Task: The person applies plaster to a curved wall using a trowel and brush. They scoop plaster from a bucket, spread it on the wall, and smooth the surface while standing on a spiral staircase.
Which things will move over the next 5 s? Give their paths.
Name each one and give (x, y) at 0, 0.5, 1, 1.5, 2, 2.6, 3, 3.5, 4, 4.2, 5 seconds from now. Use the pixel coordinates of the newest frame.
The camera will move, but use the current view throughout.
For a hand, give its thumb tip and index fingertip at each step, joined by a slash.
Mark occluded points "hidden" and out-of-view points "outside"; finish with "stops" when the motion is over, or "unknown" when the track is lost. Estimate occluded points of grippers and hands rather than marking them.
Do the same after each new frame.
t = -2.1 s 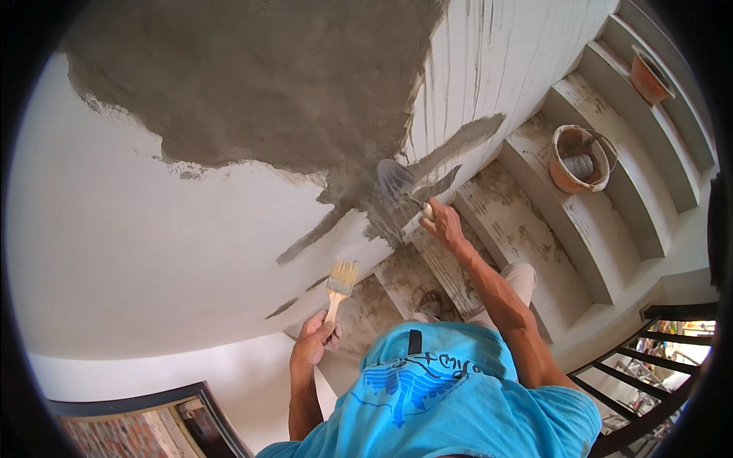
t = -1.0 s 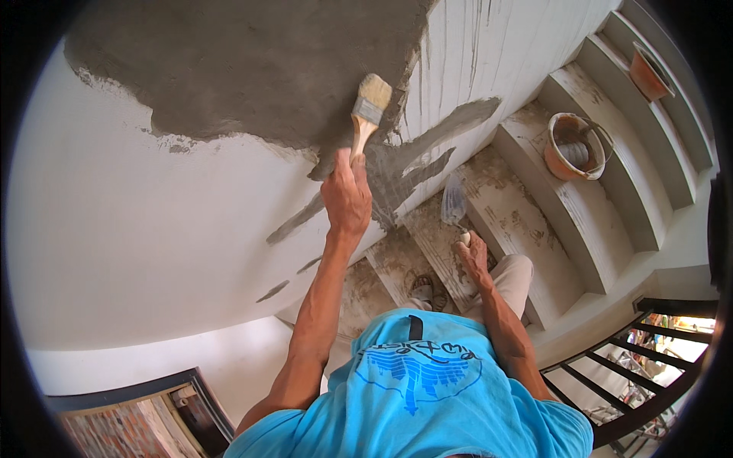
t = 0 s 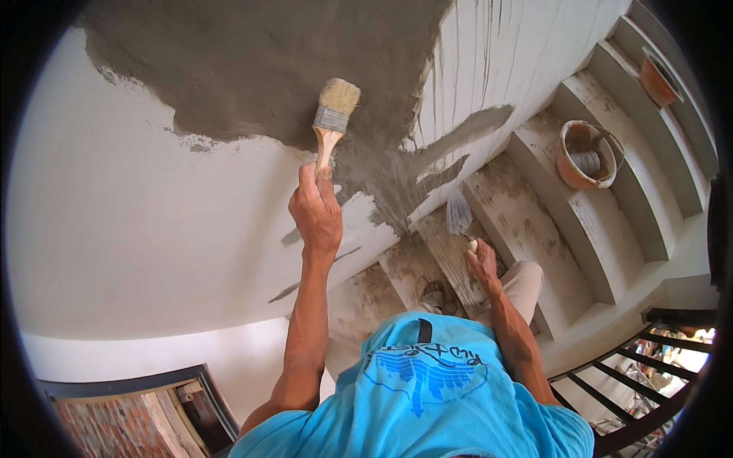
wooden-handled paintbrush: (330, 121) (354, 143) (331, 170) (321, 165) (315, 167) (325, 180) (320, 182) (360, 173) (382, 165) (374, 174) (383, 151)
left hand: (324, 171)/(323, 179) (349, 185)/(346, 194) (335, 207)/(334, 217) (329, 203)/(331, 215) (325, 203)/(328, 215) (334, 211)/(335, 222) (333, 214)/(336, 222) (360, 204)/(358, 212) (376, 200)/(371, 207) (372, 204)/(368, 213) (382, 187)/(378, 195)

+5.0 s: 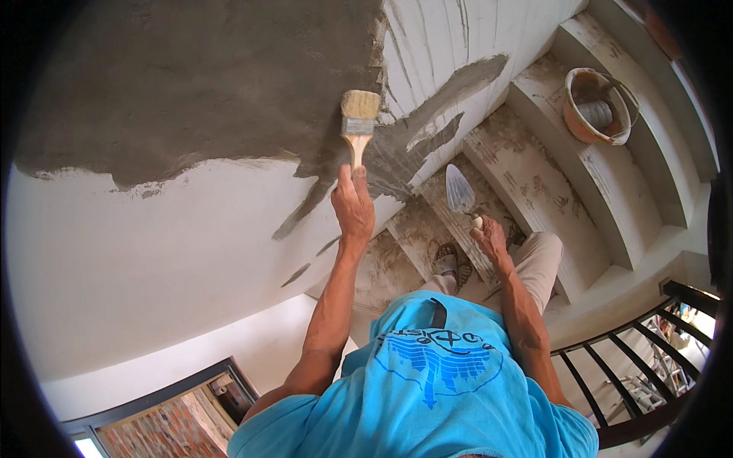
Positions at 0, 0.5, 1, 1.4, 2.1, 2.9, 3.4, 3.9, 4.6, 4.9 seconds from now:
wooden-handled paintbrush: (357, 128) (364, 135) (368, 143) (385, 138) (354, 170) (318, 171) (309, 188) (317, 188) (352, 203) (337, 175)
pointed metal trowel: (463, 197) (465, 196) (461, 200) (465, 199) (465, 202) (460, 205) (458, 208) stops
left hand: (362, 170)/(359, 178) (363, 175)/(358, 182) (368, 176)/(362, 185) (378, 170)/(372, 177) (350, 202)/(346, 208) (315, 212)/(312, 217) (313, 223)/(312, 231) (324, 221)/(324, 229) (349, 228)/(347, 237) (341, 206)/(340, 215)

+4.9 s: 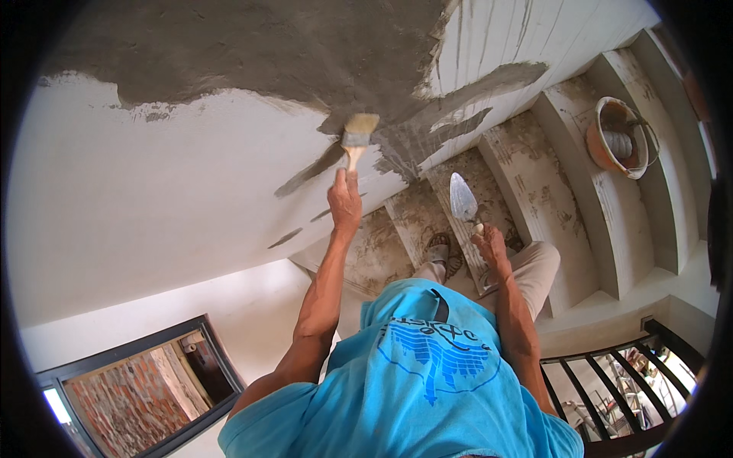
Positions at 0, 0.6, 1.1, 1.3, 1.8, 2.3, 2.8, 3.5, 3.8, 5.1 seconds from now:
wooden-handled paintbrush: (356, 141) (372, 158) (362, 136) (336, 127) (328, 134) (380, 178) (345, 288) (352, 275) stops
pointed metal trowel: (465, 205) (465, 201) (464, 200) (466, 198) (463, 198) (464, 194) (419, 137) (422, 97) (414, 92) (428, 102)
left hand: (355, 173)/(351, 183) (362, 184)/(358, 192) (357, 170)/(354, 181) (348, 159)/(352, 173) (337, 170)/(341, 184) (368, 206)/(366, 214) (347, 294)/(349, 302) (351, 291)/(355, 299) stops
right hand: (475, 238)/(481, 235) (473, 235)/(479, 230) (472, 233)/(479, 226) (476, 231)/(482, 225) (474, 231)/(480, 224) (476, 228)/(482, 223) (453, 174)/(462, 164) (463, 127)/(469, 116) (460, 124)/(465, 112) (470, 127)/(473, 116)

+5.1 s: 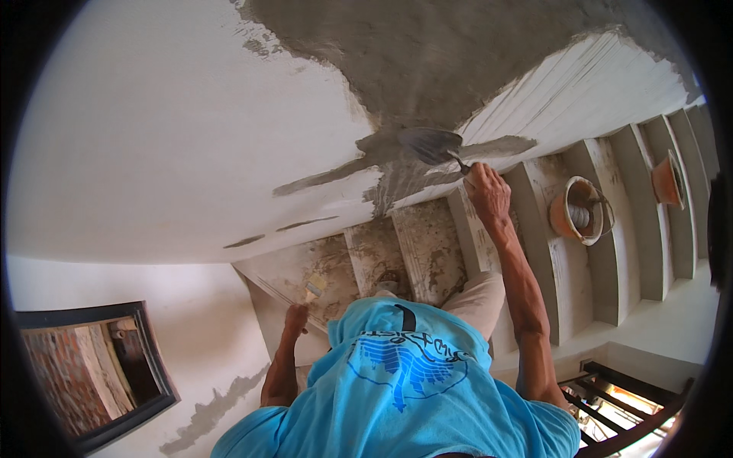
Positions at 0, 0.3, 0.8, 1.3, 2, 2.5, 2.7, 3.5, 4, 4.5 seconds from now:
pointed metal trowel: (440, 149) (444, 154) (430, 137) (431, 119) (424, 154) (444, 138) (445, 127) (438, 121) (437, 124) (445, 132)
right hand: (469, 179)/(475, 171) (474, 182)/(478, 171) (466, 166)/(471, 157) (472, 151)/(477, 144) (467, 169)/(470, 161) (483, 159)/(488, 155) (487, 153)/(493, 150) (477, 149)/(481, 142) (474, 154)/(481, 149) (481, 158)/(487, 153)

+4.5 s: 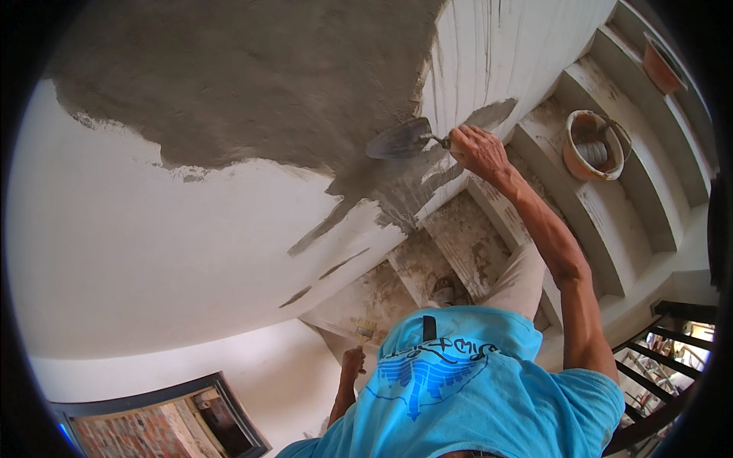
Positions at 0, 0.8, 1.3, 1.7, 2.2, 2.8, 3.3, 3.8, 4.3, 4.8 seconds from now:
pointed metal trowel: (410, 140) (423, 151) (411, 148) (390, 134) (376, 145) (368, 147) (374, 160) (379, 166) (371, 160) (361, 149)
left hand: (361, 348)/(364, 358) (363, 346)/(362, 355) (364, 347)/(364, 357) (367, 350)/(366, 359) (366, 348)/(369, 359) (367, 346)/(370, 357) (374, 346)/(377, 357) (374, 344)/(379, 355) stops
right hand: (457, 146)/(459, 140) (466, 154)/(468, 148) (454, 155)/(456, 148) (440, 146)/(443, 138) (428, 154)/(429, 144) (425, 158)/(424, 147) (425, 166)/(425, 155) (425, 174)/(423, 161) (419, 164)/(417, 155) (414, 153)/(413, 143)

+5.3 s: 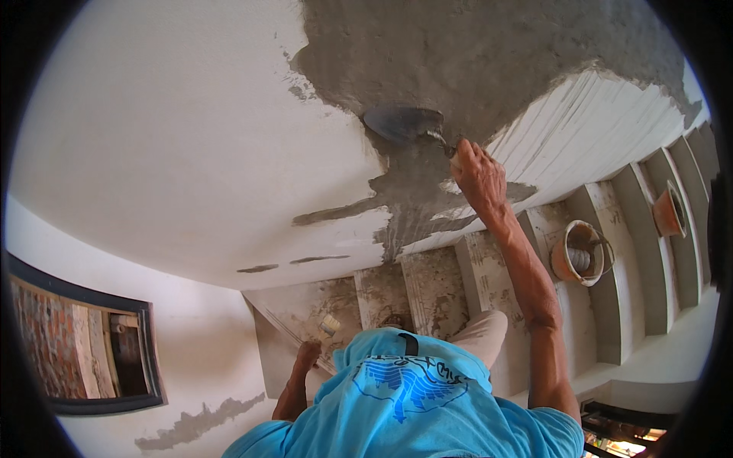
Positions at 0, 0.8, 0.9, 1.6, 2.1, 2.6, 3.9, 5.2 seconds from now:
wooden-handled paintbrush: (326, 330) (330, 332) (329, 332) (323, 337) (323, 333) (323, 330) (325, 314) (309, 333)
pointed metal trowel: (413, 128) (417, 172) (419, 179) (447, 169) (461, 169) (443, 178) (470, 204) (428, 175)
left hand: (321, 342)/(320, 353) (321, 345)/(323, 352) (321, 346)/(323, 353) (317, 346)/(317, 358) (318, 345)/(318, 355) (318, 348)/(317, 353) (315, 327)/(313, 337) (300, 345)/(298, 355)
right hand: (458, 165)/(464, 156) (458, 192)/(462, 185) (461, 199)/(464, 192) (481, 198)/(486, 191) (487, 197)/(493, 192) (476, 200)/(480, 194) (455, 242)/(464, 239) (435, 208)/(445, 203)

